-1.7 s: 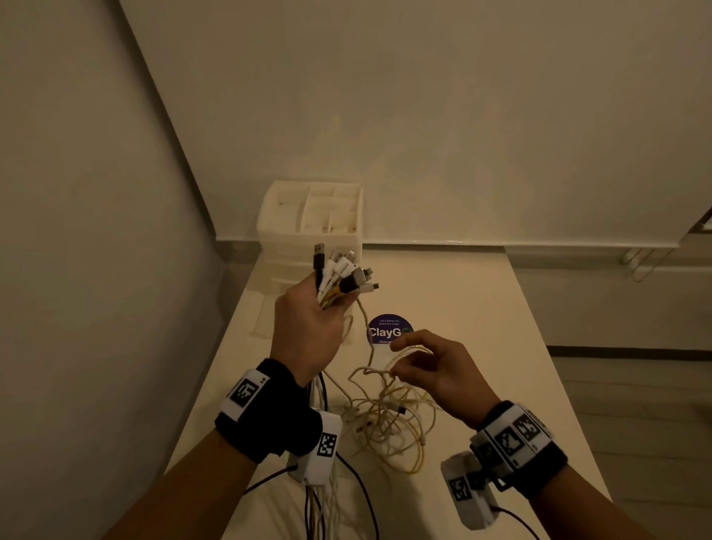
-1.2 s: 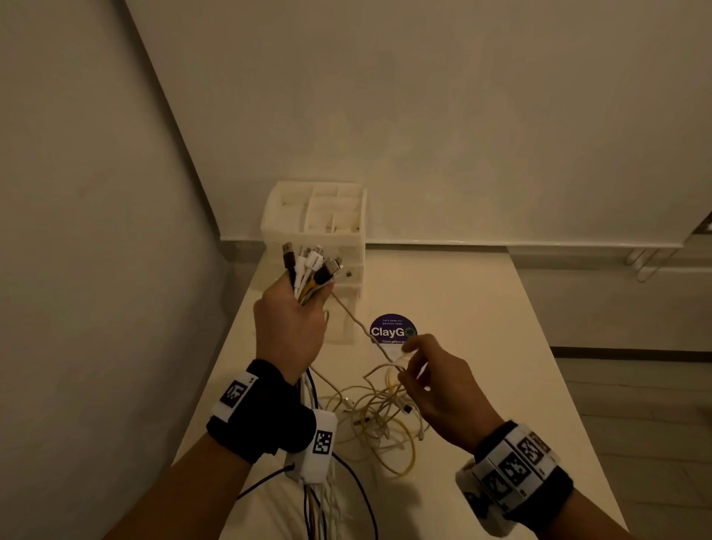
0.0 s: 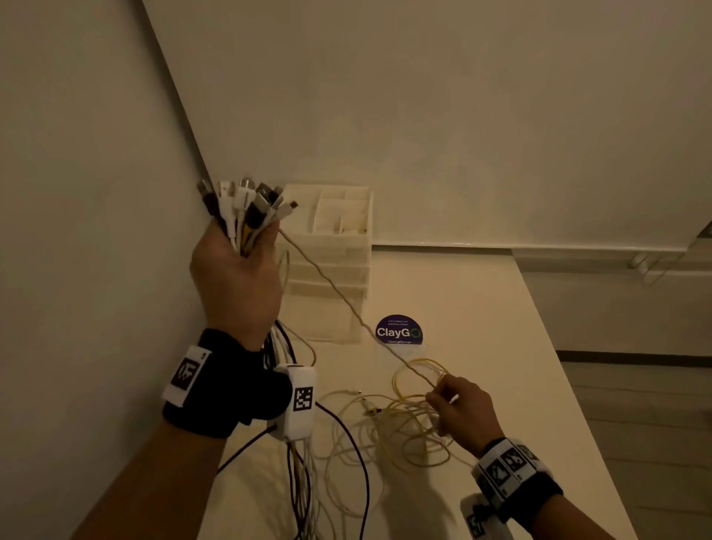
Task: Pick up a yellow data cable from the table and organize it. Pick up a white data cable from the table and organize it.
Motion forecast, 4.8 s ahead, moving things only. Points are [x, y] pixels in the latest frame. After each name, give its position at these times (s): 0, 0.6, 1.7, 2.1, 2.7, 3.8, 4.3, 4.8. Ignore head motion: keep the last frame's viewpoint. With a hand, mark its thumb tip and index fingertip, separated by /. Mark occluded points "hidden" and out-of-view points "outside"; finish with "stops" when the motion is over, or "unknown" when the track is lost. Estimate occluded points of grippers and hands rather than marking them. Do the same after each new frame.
bundle of assorted data cables: [247, 256] [392, 340] [319, 295] hidden hidden [264, 375] [257, 360] [241, 379]
pale yellow braided data cable: [358, 317] [425, 360] [433, 327] hidden hidden hidden hidden hidden
left hand: [274, 218]/[255, 196] [411, 337]/[418, 332] [350, 273]/[350, 255] unknown
right hand: [430, 397]/[438, 405] [422, 345]/[418, 349] [445, 356]/[441, 356] unknown

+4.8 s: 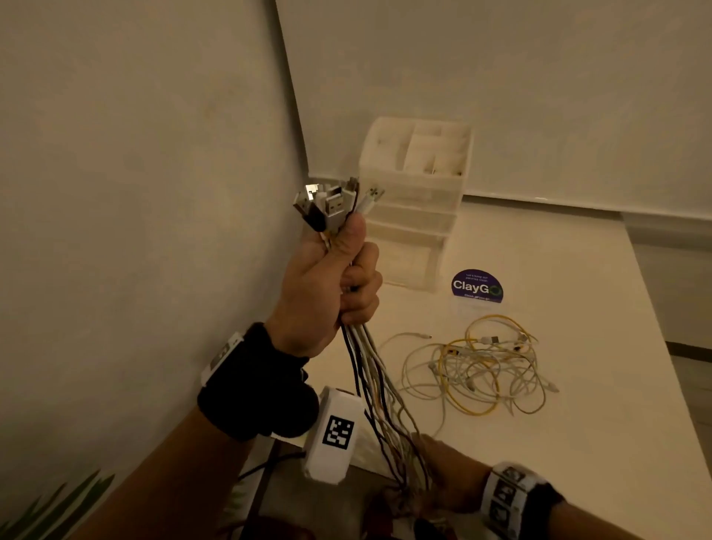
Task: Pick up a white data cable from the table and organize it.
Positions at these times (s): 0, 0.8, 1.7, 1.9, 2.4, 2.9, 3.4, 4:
bundle of assorted data cables: [347, 301] [314, 270] [307, 279] [361, 272] [459, 277] [365, 243] [489, 285] [399, 208]
white data cable: [409, 362] [397, 336] [390, 318] [431, 269] [482, 284] [450, 322] [547, 299] [483, 236]
bright yellow data cable: [478, 365] [478, 365] [478, 365] [478, 365] [494, 367] [511, 369] [523, 368] [517, 358]
left hand: [359, 219]/[340, 267] [318, 214]/[308, 249] [313, 226]/[303, 261] [388, 224]/[357, 256] [480, 226]/[473, 270] [369, 154]/[364, 202] [533, 277]/[535, 268] [412, 138]/[415, 164]
right hand: [398, 502]/[395, 450] [388, 330]/[402, 335] [393, 311]/[391, 321] [427, 274]/[418, 283] [482, 295]/[474, 301] [512, 348]/[522, 384] [538, 273]/[553, 300] [538, 309]/[545, 336]

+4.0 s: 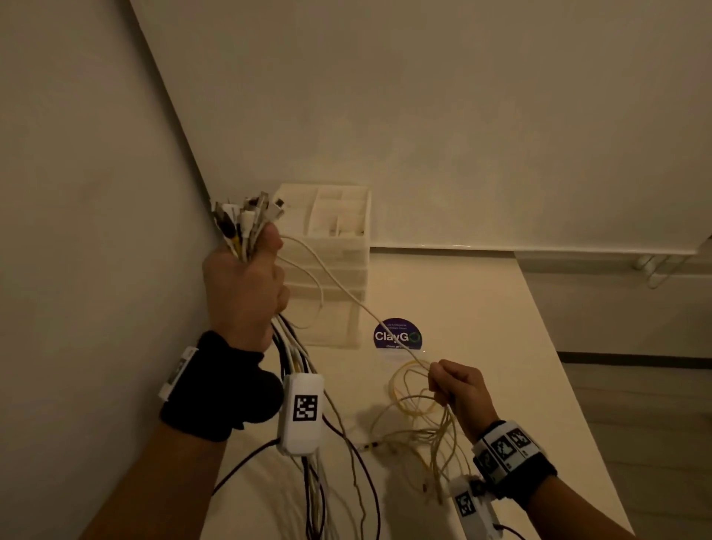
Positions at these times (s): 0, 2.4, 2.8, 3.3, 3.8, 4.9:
bundle of assorted data cables: [265, 295] hidden [159, 441] [170, 425] [170, 456] [293, 439]
white data cable: hidden [354, 533] [354, 533] [354, 533] [354, 533] [302, 423]
bright yellow data cable: [421, 418] [370, 461] stops

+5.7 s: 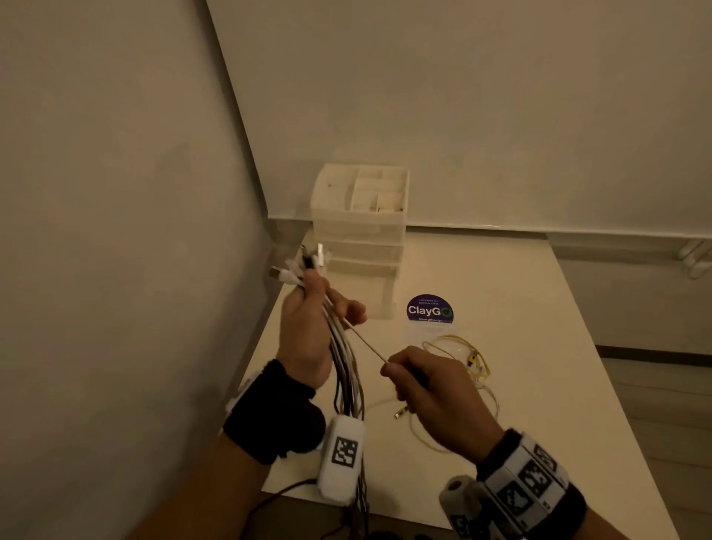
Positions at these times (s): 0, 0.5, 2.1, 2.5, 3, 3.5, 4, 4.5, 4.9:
bundle of assorted data cables: [332, 328] [343, 320] [378, 276] [311, 254] [261, 302] [258, 328] [260, 349] [262, 296] [281, 313]
white data cable: [370, 347] [397, 358] [443, 251] [401, 240] [302, 333] [322, 407] hidden hidden hidden
bright yellow data cable: [467, 359] [444, 391] [447, 380] [430, 394] stops
left hand: [313, 267]/[338, 288] [392, 301]/[386, 299] [407, 235]/[406, 253] [320, 201]/[315, 226] [296, 257]/[278, 289] [275, 270]/[241, 307] [257, 290]/[242, 332] [234, 220]/[228, 251] [262, 231]/[254, 262]
right hand: [388, 365]/[384, 375] [430, 326]/[463, 342] [453, 267]/[466, 298] [453, 291]/[472, 314] unknown

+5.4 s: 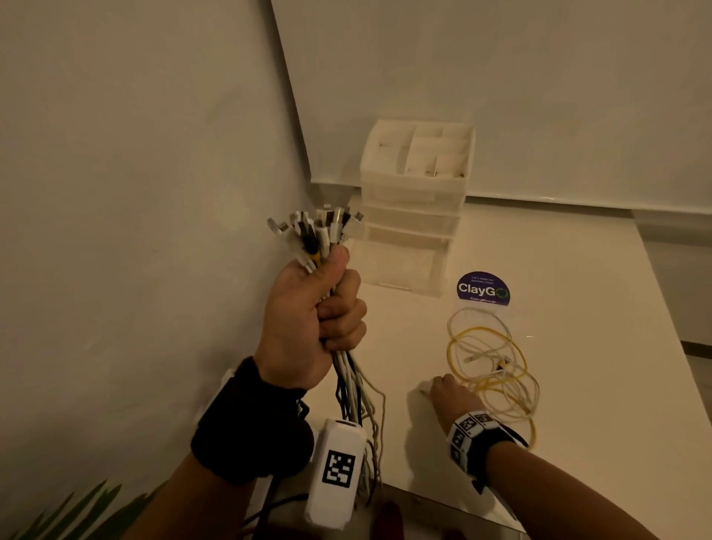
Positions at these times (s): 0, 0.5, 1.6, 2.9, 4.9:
bundle of assorted data cables: [334, 317] [404, 287] [460, 268] [415, 226] [360, 339]
white data cable: [434, 390] [517, 300] [496, 276] [533, 365] hidden
left hand: [337, 249]/[321, 280] [427, 240]/[405, 266] [462, 199]/[475, 232] [418, 130]/[415, 180] [371, 265]/[372, 292]
right hand: [442, 393]/[437, 384] [529, 280]/[519, 277] [512, 295]/[501, 312] [527, 371]/[533, 377] [509, 512]/[494, 455]

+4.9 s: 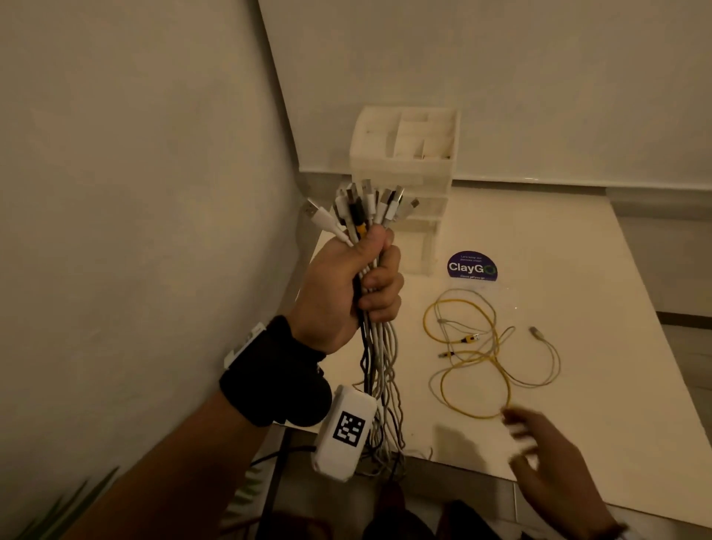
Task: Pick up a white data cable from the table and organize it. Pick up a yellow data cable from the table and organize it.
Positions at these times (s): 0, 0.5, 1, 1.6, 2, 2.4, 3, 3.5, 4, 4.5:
bundle of assorted data cables: [372, 295] [358, 301] [373, 280] [409, 266] [408, 269] [448, 261] [460, 260] [469, 256] [396, 234] [479, 252]
pale yellow thin data cable: [512, 362] [512, 362] [512, 362] [512, 362] [484, 285] [548, 235] [586, 199] [645, 86] [570, 168] [660, 153]
left hand: [378, 226]/[380, 251] [367, 237]/[346, 270] [389, 208]/[365, 239] [403, 221]/[424, 222] [403, 226]/[421, 231] [452, 212]/[457, 231] [476, 207]/[472, 224] [489, 210]/[501, 233] [380, 162]/[392, 188] [519, 234]/[526, 230]
right hand: [509, 457]/[494, 404] [346, 400]/[377, 425] [374, 428]/[407, 446] [473, 311]/[461, 309] [472, 321]/[469, 320] [506, 242]/[510, 256] [507, 221]/[527, 244] [481, 247]/[474, 248] [512, 300]/[517, 321] [528, 227]/[536, 259]

